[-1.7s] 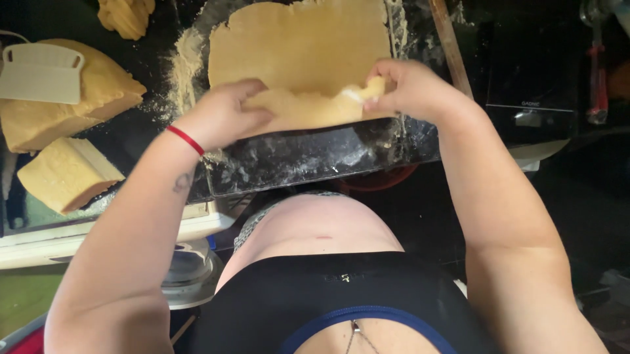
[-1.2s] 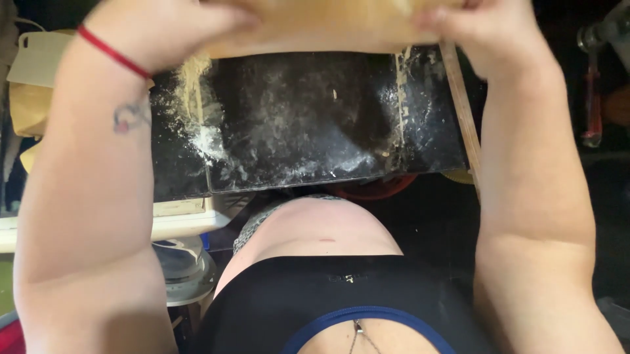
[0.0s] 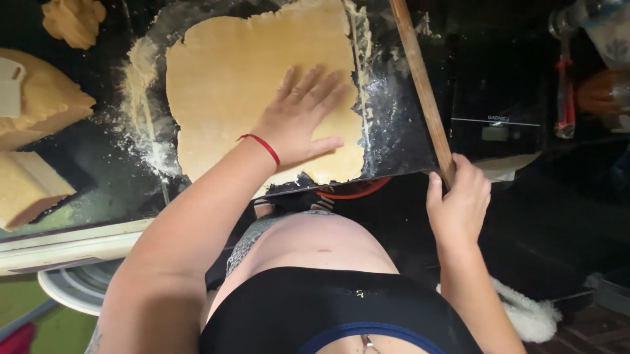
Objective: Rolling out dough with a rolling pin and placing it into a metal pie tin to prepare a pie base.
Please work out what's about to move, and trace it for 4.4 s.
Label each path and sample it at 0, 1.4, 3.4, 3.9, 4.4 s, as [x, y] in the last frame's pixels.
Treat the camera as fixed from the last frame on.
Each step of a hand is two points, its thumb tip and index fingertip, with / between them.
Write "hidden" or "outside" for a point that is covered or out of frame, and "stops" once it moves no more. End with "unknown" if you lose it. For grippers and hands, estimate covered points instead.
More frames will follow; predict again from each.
wooden rolling pin: [423, 88] [269, 59] [345, 47] stops
left hand: [344, 143]/[349, 85] outside outside outside outside
right hand: [435, 177]/[454, 157] outside unknown

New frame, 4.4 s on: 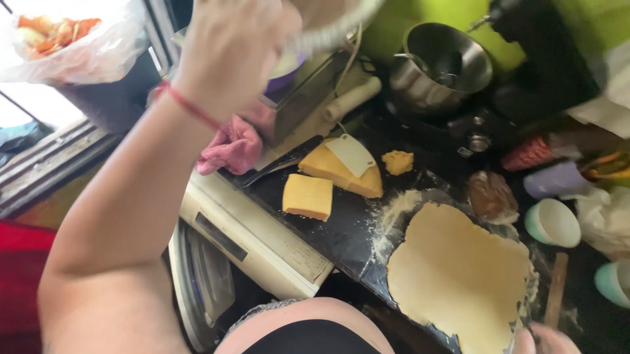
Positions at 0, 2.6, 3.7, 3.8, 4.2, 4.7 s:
foil pie tin: [330, 20] [440, 279] [406, 292] [409, 293] [405, 304] [390, 301]
right hand: [522, 327]/[524, 324] outside/[498, 353] [468, 327]/[497, 316] [469, 328]/[499, 316] [480, 331]/[506, 324] [481, 319]/[500, 321]

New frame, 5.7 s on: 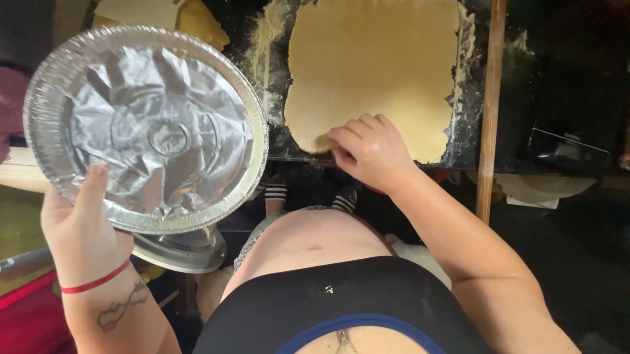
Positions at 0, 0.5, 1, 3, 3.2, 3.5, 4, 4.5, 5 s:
rolled dough sheet: [374, 74] [381, 48] [420, 33] outside outside outside [394, 49] [414, 33] [401, 33]
foil pie tin: [148, 130] [270, 174] [325, 143] [325, 143] [325, 143] [325, 143] [325, 143] [325, 143] [363, 143]
left hand: [99, 167]/[94, 149] [232, 167]/[215, 134] [383, 85]/outside unknown
right hand: [339, 148]/[333, 141] [406, 41]/[402, 42] [426, 17]/[427, 16] [482, 17]/outside outside [465, 80]/[465, 78] [420, 126]/[417, 114] [438, 123]/[430, 123] [421, 129]/[419, 115]

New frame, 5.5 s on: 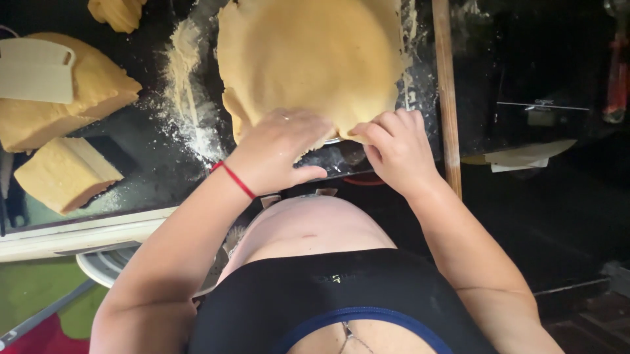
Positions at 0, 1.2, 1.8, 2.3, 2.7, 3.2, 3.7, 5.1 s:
left hand: [330, 172]/[329, 133] [349, 166]/[354, 119] [338, 150]/[339, 140] [357, 106]/[362, 69] [378, 98]/[381, 50] [381, 93]/[377, 41] [352, 72]/[331, 10] [331, 77]/[309, 21]
right hand: [364, 138]/[357, 130] [395, 97]/[406, 79] [354, 143]/[351, 134] [383, 143]/[373, 127] [389, 136]/[389, 117] [404, 133]/[388, 106] [407, 126]/[385, 109] [350, 44]/[346, 10]

